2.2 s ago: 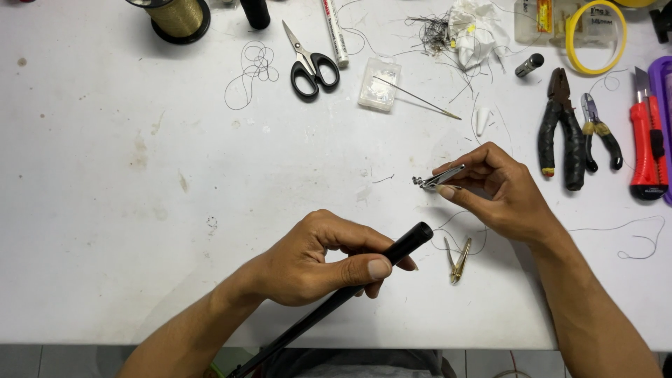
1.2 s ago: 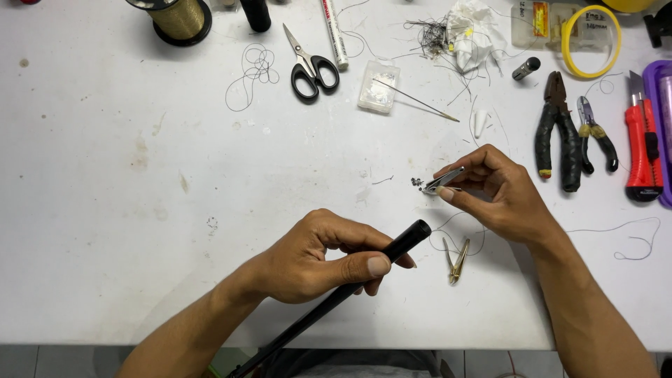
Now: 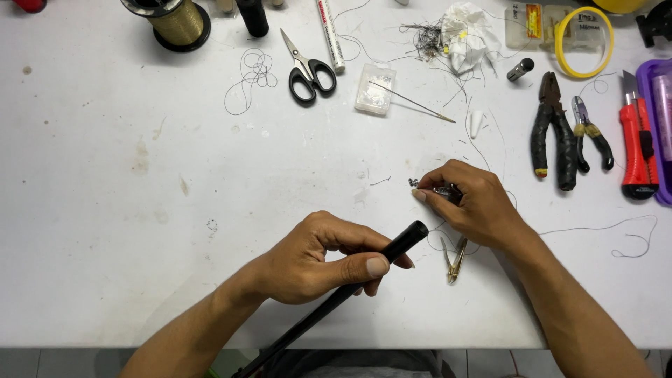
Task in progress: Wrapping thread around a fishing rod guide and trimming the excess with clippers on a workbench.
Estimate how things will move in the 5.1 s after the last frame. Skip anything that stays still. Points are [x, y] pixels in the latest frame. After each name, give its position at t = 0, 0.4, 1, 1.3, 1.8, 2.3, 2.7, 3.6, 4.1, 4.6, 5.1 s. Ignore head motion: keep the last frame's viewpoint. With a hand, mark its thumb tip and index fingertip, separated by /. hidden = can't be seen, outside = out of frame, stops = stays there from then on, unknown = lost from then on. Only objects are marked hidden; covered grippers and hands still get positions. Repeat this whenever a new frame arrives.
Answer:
black fishing rod: [334, 300] [333, 301] [331, 303] [331, 305] [328, 325] [328, 331] [312, 343] [307, 342] [305, 339] [293, 346] [288, 353]
silver nail clippers: [446, 192] [456, 186] [474, 177] [481, 183] [526, 230] [537, 258] [535, 273] [519, 296] [507, 212] [499, 256] [492, 253]
tiny metal rod guide: hidden hidden hidden hidden hidden [447, 224] [457, 220] [446, 249] [447, 247] [439, 238] [441, 236]
left hand: [384, 264]/[408, 265] [383, 264]/[408, 265] [385, 264]/[407, 266] [387, 267]/[413, 259] [398, 276]/[420, 254] [405, 276]/[425, 251] [433, 261]/[429, 243] [438, 249]/[437, 258] [438, 244]/[438, 256] [428, 239]/[434, 248] [431, 239]/[435, 247]
right hand: [420, 194]/[423, 190] [429, 185]/[434, 185] [435, 175]/[432, 170] [438, 177]/[435, 171] [453, 214]/[462, 209] [458, 214]/[478, 212] [469, 211]/[494, 215] [464, 261]/[505, 243] [501, 219]/[532, 189] [484, 277]/[552, 257] [478, 284]/[542, 268]

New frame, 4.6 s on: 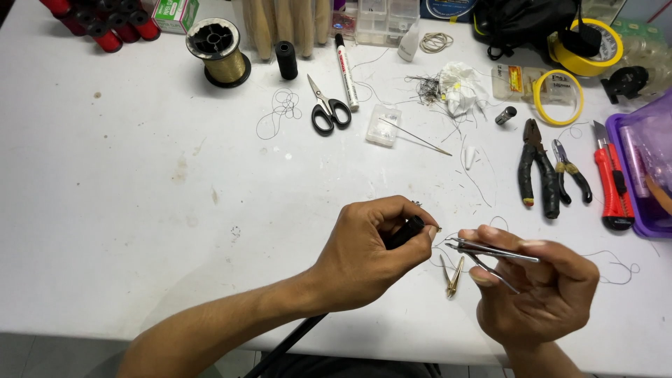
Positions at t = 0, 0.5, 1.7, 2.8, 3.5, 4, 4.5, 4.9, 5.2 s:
black fishing rod: [315, 319] [312, 323] [315, 323] [315, 323] [315, 323] [325, 323] [327, 331] stops
silver nail clippers: [489, 253] [482, 247] [481, 245] [481, 245] [494, 248] [504, 255] [511, 261] stops
tiny metal rod guide: [439, 229] [441, 227] [442, 227] [442, 227] [450, 230] [459, 236] [464, 243] stops
left hand: [431, 232]/[435, 240] [433, 231]/[436, 239] [436, 230]/[439, 237] [436, 231]/[439, 239] [442, 241]/[436, 237] [433, 249]/[437, 255] [446, 251]/[441, 255] stops
right hand: [478, 271]/[532, 253] [472, 273]/[523, 258] [471, 268]/[522, 256] [473, 265]/[521, 256] [486, 265]/[540, 261] [500, 270]/[547, 262] [508, 277]/[554, 268] stops

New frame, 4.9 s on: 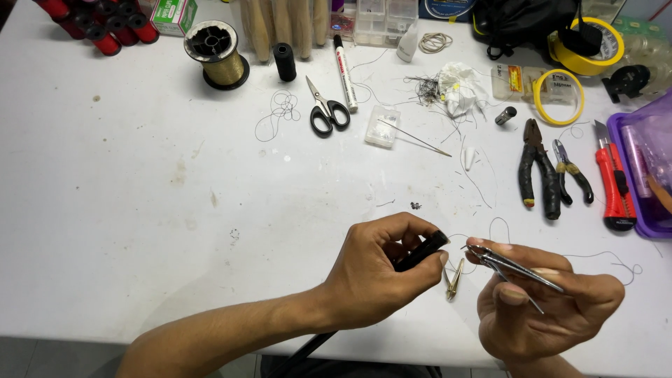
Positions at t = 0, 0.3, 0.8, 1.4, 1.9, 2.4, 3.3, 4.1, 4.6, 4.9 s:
left hand: [444, 258]/[441, 253] [442, 256]/[442, 254] [446, 260]/[441, 253] [445, 258]/[440, 255] [446, 259]/[441, 253] [446, 259]/[441, 253] [445, 260]/[440, 253] [444, 263]/[439, 256] [447, 262]/[443, 259] [446, 263]/[454, 263]
right hand: [512, 279]/[554, 274] [510, 282]/[554, 276] [504, 280]/[547, 274] [505, 278]/[547, 276] [504, 280]/[547, 276] [503, 281]/[545, 275] [501, 282]/[546, 275] [508, 273]/[555, 265] [504, 287]/[546, 280] [506, 297]/[543, 286]

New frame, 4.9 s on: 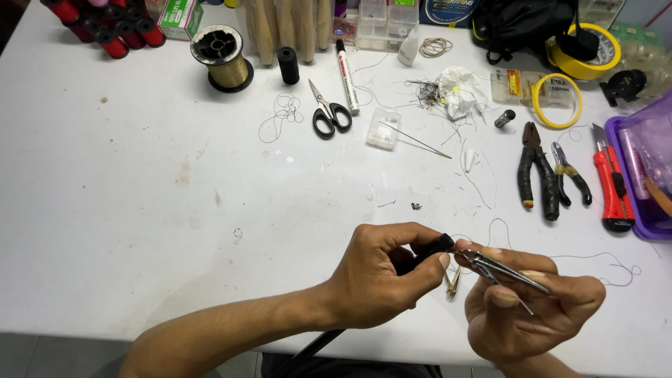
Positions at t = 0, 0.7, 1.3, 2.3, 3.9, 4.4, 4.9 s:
black fishing rod: [333, 334] [335, 332] [330, 336] [325, 353] [330, 375] [319, 368] [340, 326]
silver nail clippers: [502, 271] [505, 271] [466, 189] [459, 199] stops
tiny metal rod guide: [455, 252] [457, 251] [438, 194] hidden hidden hidden hidden
left hand: [445, 258]/[453, 259] [450, 262]/[443, 261] [448, 262]/[443, 261] [429, 283]/[432, 206] unknown
right hand: [503, 292]/[540, 282] [507, 289]/[546, 281] [451, 184]/[476, 186] [476, 251]/[455, 207] [460, 279]/[454, 246] [452, 256]/[447, 233] [492, 232]/[489, 213]

